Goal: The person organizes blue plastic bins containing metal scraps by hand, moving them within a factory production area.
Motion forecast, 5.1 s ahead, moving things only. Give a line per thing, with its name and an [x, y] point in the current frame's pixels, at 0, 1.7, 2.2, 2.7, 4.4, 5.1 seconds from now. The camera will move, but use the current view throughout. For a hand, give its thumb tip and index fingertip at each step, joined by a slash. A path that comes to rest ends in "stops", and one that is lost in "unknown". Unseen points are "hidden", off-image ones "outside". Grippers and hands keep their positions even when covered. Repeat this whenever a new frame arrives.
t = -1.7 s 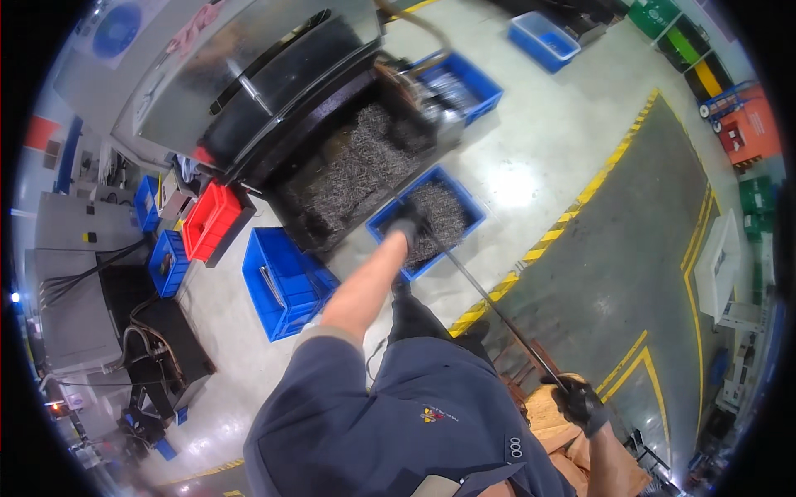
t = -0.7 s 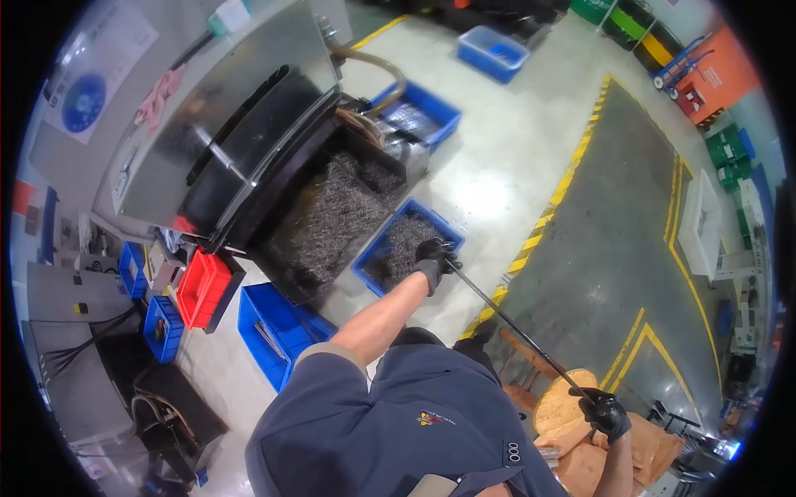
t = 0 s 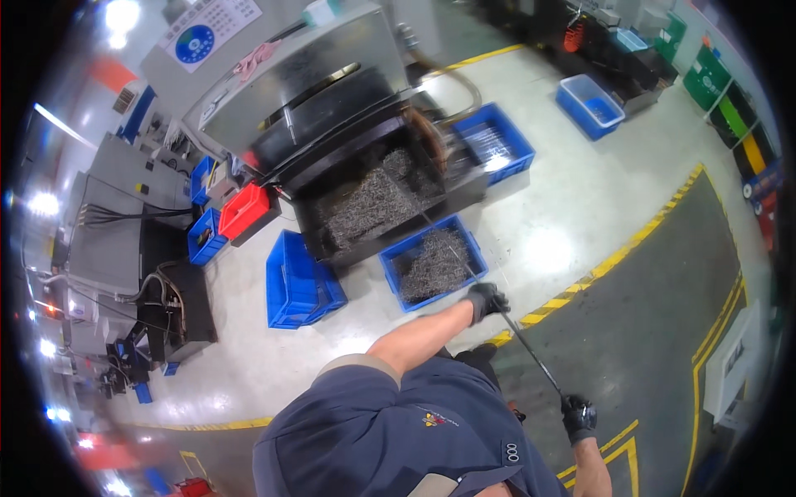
long metal rake: [488, 296] [601, 193] [545, 103] [459, 34] hidden [423, 106]
left hand: [493, 282]/[499, 287] [603, 181]/[608, 184] [521, 95]/[520, 87] [467, 58]/[466, 58] [521, 297]/[522, 294] [486, 353]/[490, 348]
right hand: [565, 403]/[564, 404] [732, 227]/[734, 230] [712, 51]/[706, 43] outside [546, 118]/[548, 118] [540, 168]/[543, 172]

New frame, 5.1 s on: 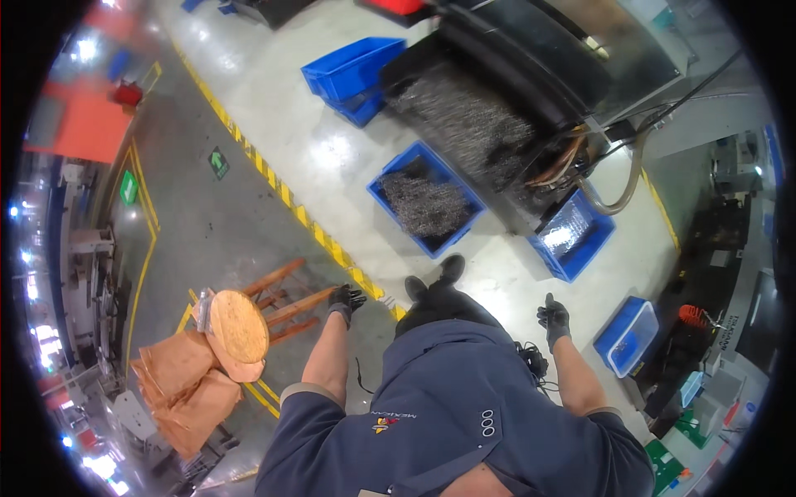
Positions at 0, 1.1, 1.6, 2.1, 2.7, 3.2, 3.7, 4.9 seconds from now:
clump of metal shavings: [463, 122] [463, 122] [454, 113] [469, 120] [463, 120] [472, 100] [439, 133] [413, 199]
left hand: [344, 285]/[351, 287] [396, 123]/[394, 123] [424, 97]/[419, 82] [437, 105]/[431, 93] [431, 122]/[428, 97] [439, 86]/[431, 82] [383, 125]/[380, 107] [383, 193]/[384, 184]
right hand: [547, 297]/[544, 299] [457, 206]/[475, 197] [479, 134]/[507, 140] [480, 130]/[494, 131] [474, 129]/[493, 130] [497, 121]/[500, 114] [441, 158]/[451, 154] [431, 217]/[436, 216]

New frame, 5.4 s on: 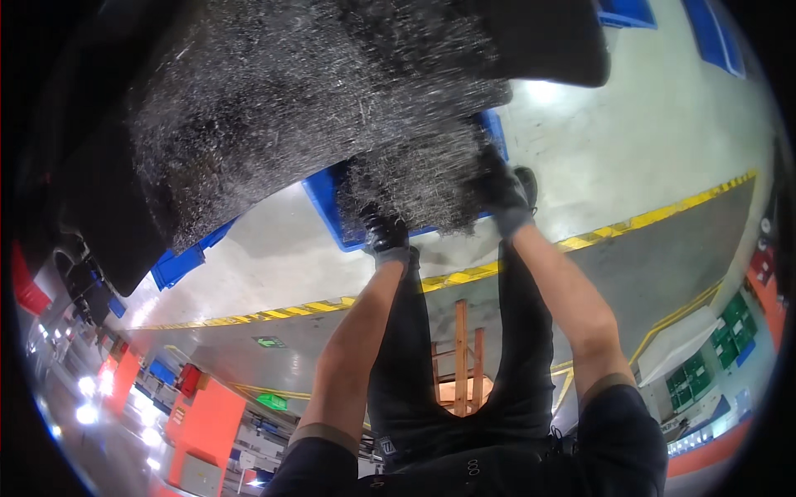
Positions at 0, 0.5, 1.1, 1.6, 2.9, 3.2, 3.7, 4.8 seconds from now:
clump of metal shavings: [417, 180] [409, 174] [414, 162] [416, 162] [406, 181] stops
left hand: [391, 219]/[366, 207] [407, 203]/[385, 190] [380, 183]/[353, 171] [379, 183]/[354, 172] [406, 261]/[418, 255] [389, 289]/[400, 279] [372, 335]/[383, 326] [443, 344]/[460, 313]
right hand: [458, 187]/[455, 162] [456, 192]/[455, 170] [430, 200]/[432, 173] [432, 206]/[438, 171] [537, 235]/[521, 244] [536, 250]/[516, 257] unknown

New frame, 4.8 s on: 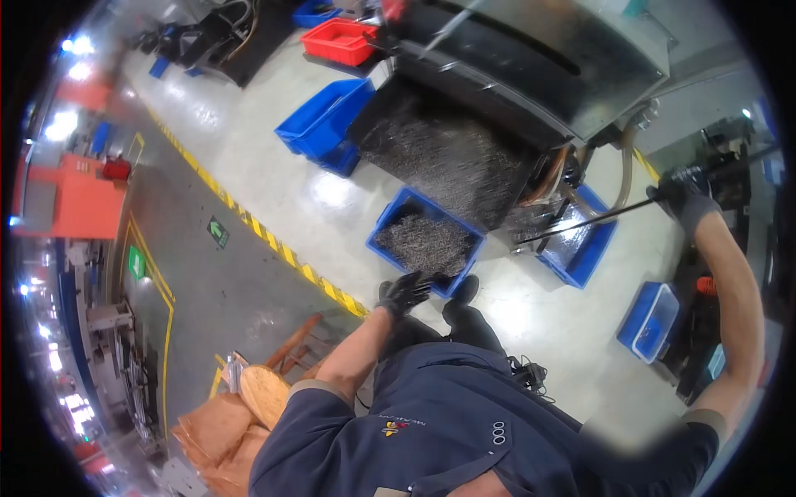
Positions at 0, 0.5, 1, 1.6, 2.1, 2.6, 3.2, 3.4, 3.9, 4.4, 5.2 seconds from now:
long metal rake: [628, 207] [549, 349] [455, 308] [427, 269] [393, 271] [384, 275] [369, 268] [371, 264] [352, 263] [361, 257] [357, 271]
left hand: [418, 271]/[427, 273] [466, 317]/[482, 319] [458, 304]/[462, 318] [464, 234]/[460, 239] [422, 257]/[419, 263] [404, 267]/[405, 276] [394, 257]/[395, 268] [394, 253]/[392, 264] [359, 264]/[351, 274] [367, 257]/[363, 266] [362, 265]/[356, 273]
right hand: [661, 192]/[676, 196] [570, 389]/[562, 387] [438, 429]/[439, 427] [316, 411]/[322, 406] [249, 376]/[248, 373] [248, 372]/[250, 369] [230, 350]/[228, 349] [228, 340]/[226, 337] [211, 320]/[211, 318] [215, 314]/[220, 314] [207, 322]/[216, 322]

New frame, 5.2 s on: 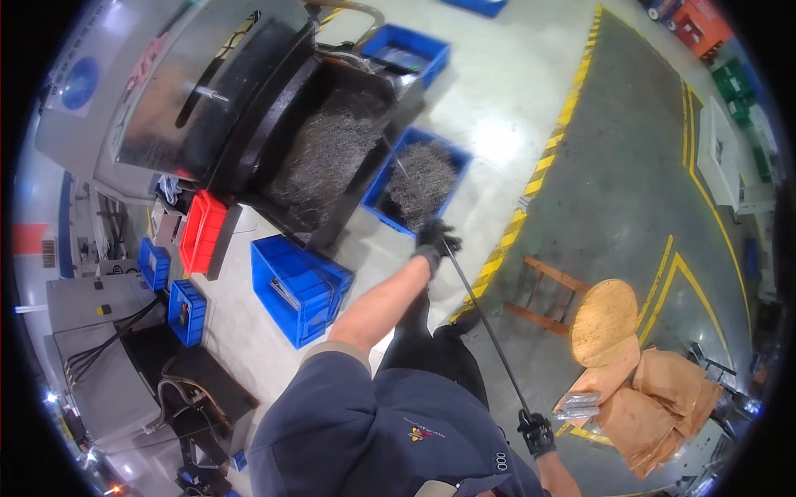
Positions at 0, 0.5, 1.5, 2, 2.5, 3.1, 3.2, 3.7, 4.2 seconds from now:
long metal rake: [448, 248] [428, 236] [391, 228] [438, 244] [468, 221] [474, 155] [472, 146] [468, 135] [428, 137]
left hand: [432, 214]/[444, 224] [411, 192]/[420, 195] [371, 185]/[377, 187] [412, 212]/[427, 217] [446, 200]/[460, 204] [443, 140]/[462, 145] [442, 135]/[462, 139] [437, 132]/[453, 136] [402, 138]/[386, 147]
right hand: [523, 423]/[523, 411] [513, 395]/[508, 400] [515, 375]/[511, 376] [575, 377]/[569, 378] [617, 340]/[620, 340] [651, 183]/[647, 197] [650, 166]/[646, 181] [635, 148]/[647, 157] [580, 119]/[587, 123]

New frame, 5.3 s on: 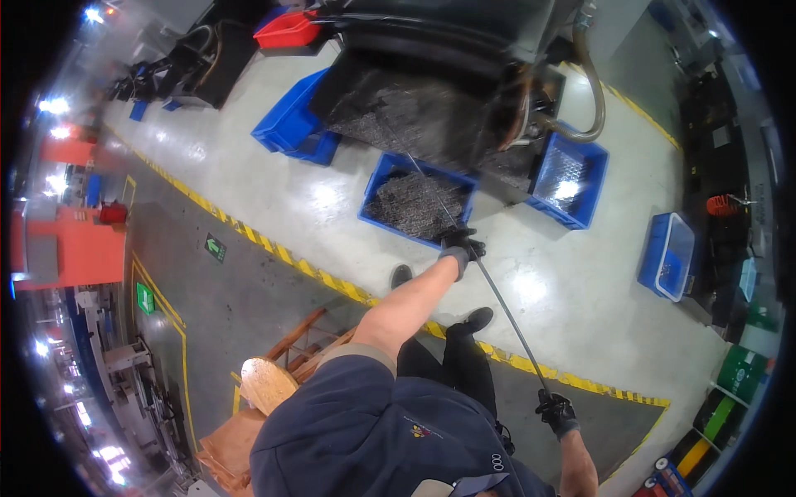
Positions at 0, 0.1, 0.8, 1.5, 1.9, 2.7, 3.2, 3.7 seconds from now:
long metal rake: [470, 248] [468, 248] [489, 268] [438, 231] [444, 255] [444, 270] [442, 282] [449, 300]
left hand: [467, 225]/[476, 230] [465, 224]/[473, 229] [488, 251]/[500, 262] [448, 197]/[441, 188] [449, 230]/[455, 239] [451, 259]/[457, 276] [450, 277]/[456, 293] [457, 298]/[463, 314]
right hand: [546, 396]/[540, 402] [543, 399]/[538, 403] [556, 416]/[552, 421] [469, 394]/[468, 389] [465, 427]/[468, 422] [434, 438]/[425, 437] [449, 452]/[450, 444] [464, 458]/[459, 455]

